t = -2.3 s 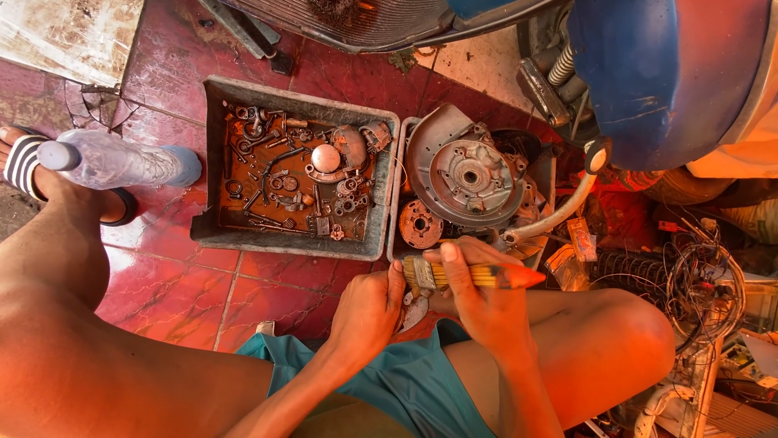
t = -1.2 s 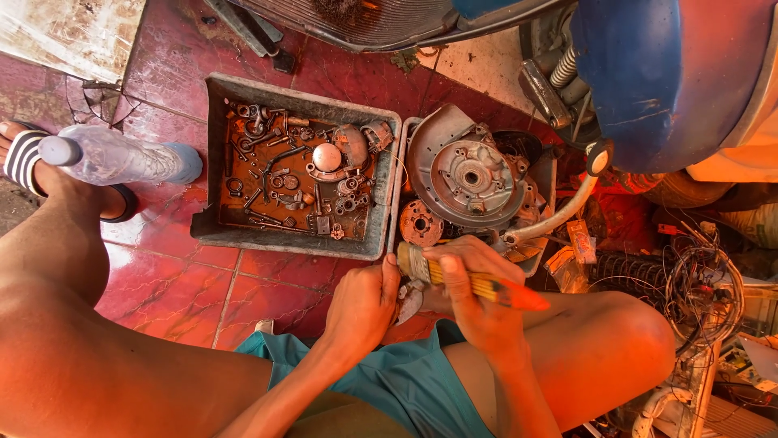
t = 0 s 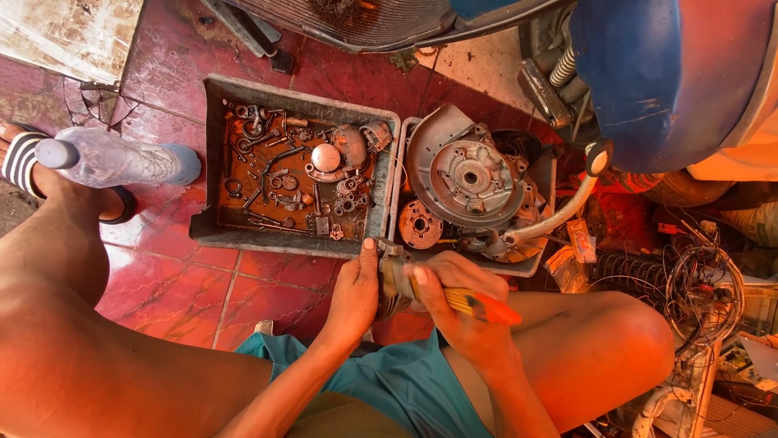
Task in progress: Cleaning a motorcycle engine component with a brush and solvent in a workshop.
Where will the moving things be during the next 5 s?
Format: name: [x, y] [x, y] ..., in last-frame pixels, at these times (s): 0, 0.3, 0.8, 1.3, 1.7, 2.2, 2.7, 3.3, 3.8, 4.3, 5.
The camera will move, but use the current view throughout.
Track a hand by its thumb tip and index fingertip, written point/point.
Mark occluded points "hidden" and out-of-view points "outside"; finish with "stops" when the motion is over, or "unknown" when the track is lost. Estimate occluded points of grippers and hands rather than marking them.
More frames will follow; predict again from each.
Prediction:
paintbrush with orange-tipped handle: [452, 296] [451, 301] [450, 307] [456, 301] [454, 304] [456, 304] [476, 277] [482, 271] [483, 285] [486, 293] [495, 283]
left hand: [368, 242]/[384, 287] [372, 244]/[379, 289] [367, 240]/[384, 290] [364, 241]/[382, 289] [368, 241]/[386, 280] [373, 245]/[386, 285] [358, 240]/[375, 276] [369, 242]/[371, 224] [360, 249]/[374, 243] [361, 251]/[373, 242] [373, 249]/[397, 274]
right hand: [417, 273]/[409, 272] [417, 274]/[409, 270] [419, 275]/[407, 258] [422, 269]/[412, 267] [421, 277]/[413, 271] [418, 274]/[412, 269] [450, 248]/[440, 240] [473, 241]/[439, 245] [464, 254]/[441, 254] [465, 260]/[441, 261] [496, 258]/[461, 250]

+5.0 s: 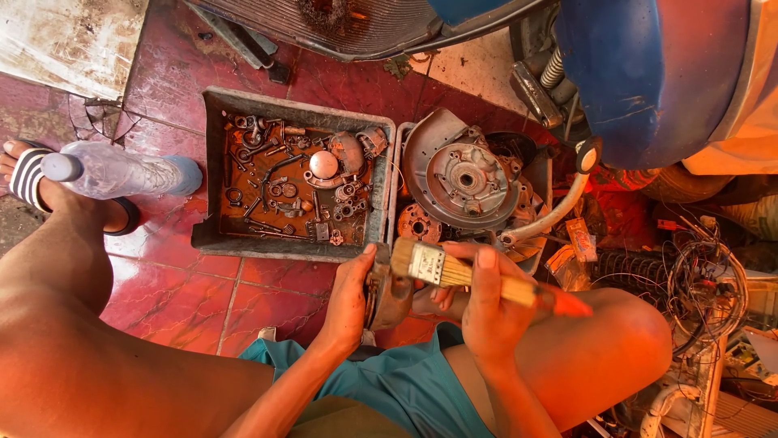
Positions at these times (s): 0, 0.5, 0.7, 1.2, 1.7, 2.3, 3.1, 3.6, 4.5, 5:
paintbrush with orange-tipped handle: [486, 281] [494, 262] [495, 261] [460, 290] [444, 290] [364, 261] [303, 131] [299, 112] [367, 149] [339, 149]
domed metal cover: [388, 292] [391, 300] [384, 295] [357, 276] [342, 258] [327, 263] [271, 128] [269, 108] [211, 116] [211, 116]
metal gear selector assembly: [346, 152] [346, 152] [346, 152] [346, 152] [346, 152] [346, 152] [346, 152] [346, 152] [346, 152] [326, 129]
left hand: [368, 250]/[393, 275] [380, 259]/[387, 263] [353, 250]/[383, 253] [323, 232]/[370, 238] [309, 223]/[342, 226] [325, 242]/[339, 247] [264, 131]/[277, 142] [279, 126]/[268, 123] [315, 163]/[302, 147] [327, 148]/[332, 132]
right hand: [486, 256]/[453, 249] [510, 228]/[461, 236] [511, 230]/[464, 237] [442, 264]/[417, 271] [439, 261]/[408, 257] [347, 266]/[346, 246] [275, 139]/[296, 137] [285, 117]/[293, 122] [355, 151]/[356, 147] [337, 159]/[354, 142]

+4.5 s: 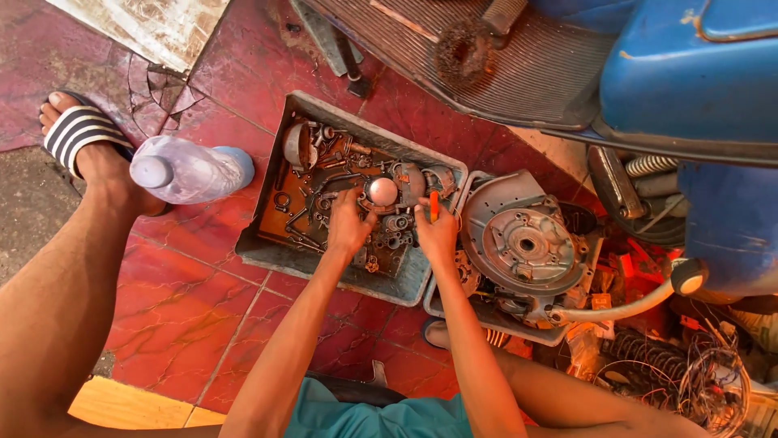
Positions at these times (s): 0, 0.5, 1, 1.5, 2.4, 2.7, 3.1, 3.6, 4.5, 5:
paintbrush with orange-tipped handle: [434, 209] [400, 199] [398, 207] [403, 194] [473, 308] [562, 340] [609, 399] [578, 384] [526, 400] [566, 387]
metal gear selector assembly: [408, 184] [402, 188] [395, 196] [375, 202] [377, 278] [382, 307] [456, 375] [489, 415] [464, 381] [460, 400]
left hand: [374, 213]/[363, 192] [387, 195]/[396, 179] [386, 206]/[385, 200] [369, 182]/[368, 168] [327, 186]/[396, 203] [327, 224]/[384, 221] [439, 289]/[431, 280] [416, 307]/[458, 289] [379, 305]/[436, 284] [389, 301]/[415, 266]
right hand: [421, 210]/[422, 203] [397, 211]/[417, 195] [392, 219]/[415, 201] [397, 204]/[399, 204] [463, 283]/[427, 270] [546, 324]/[501, 295] [578, 370]/[542, 337] [548, 354]/[536, 316] [500, 382]/[473, 366] [529, 364]/[512, 346]

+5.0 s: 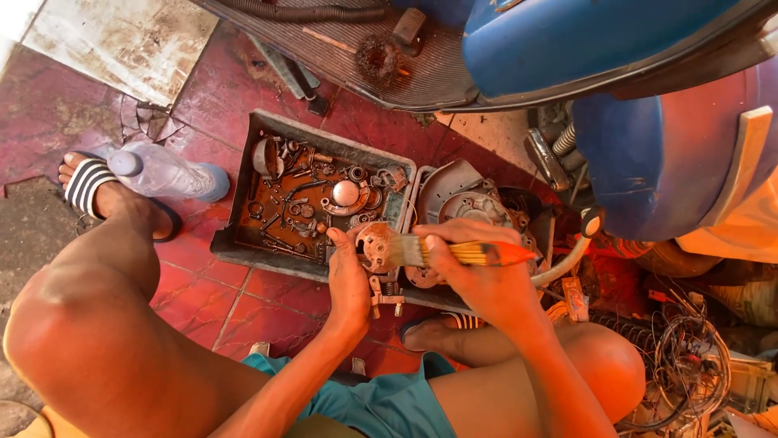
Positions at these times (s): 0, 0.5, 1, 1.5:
paintbrush with orange-tipped handle: [459, 253] [468, 263] [439, 300] [431, 284]
left hand: [337, 216]/[368, 209] [344, 227]/[398, 238] [346, 224]/[377, 225] [341, 225]/[376, 222]
right hand: [432, 238]/[421, 229] [432, 248]/[419, 240] [400, 281]/[389, 254] [398, 269]/[396, 250]

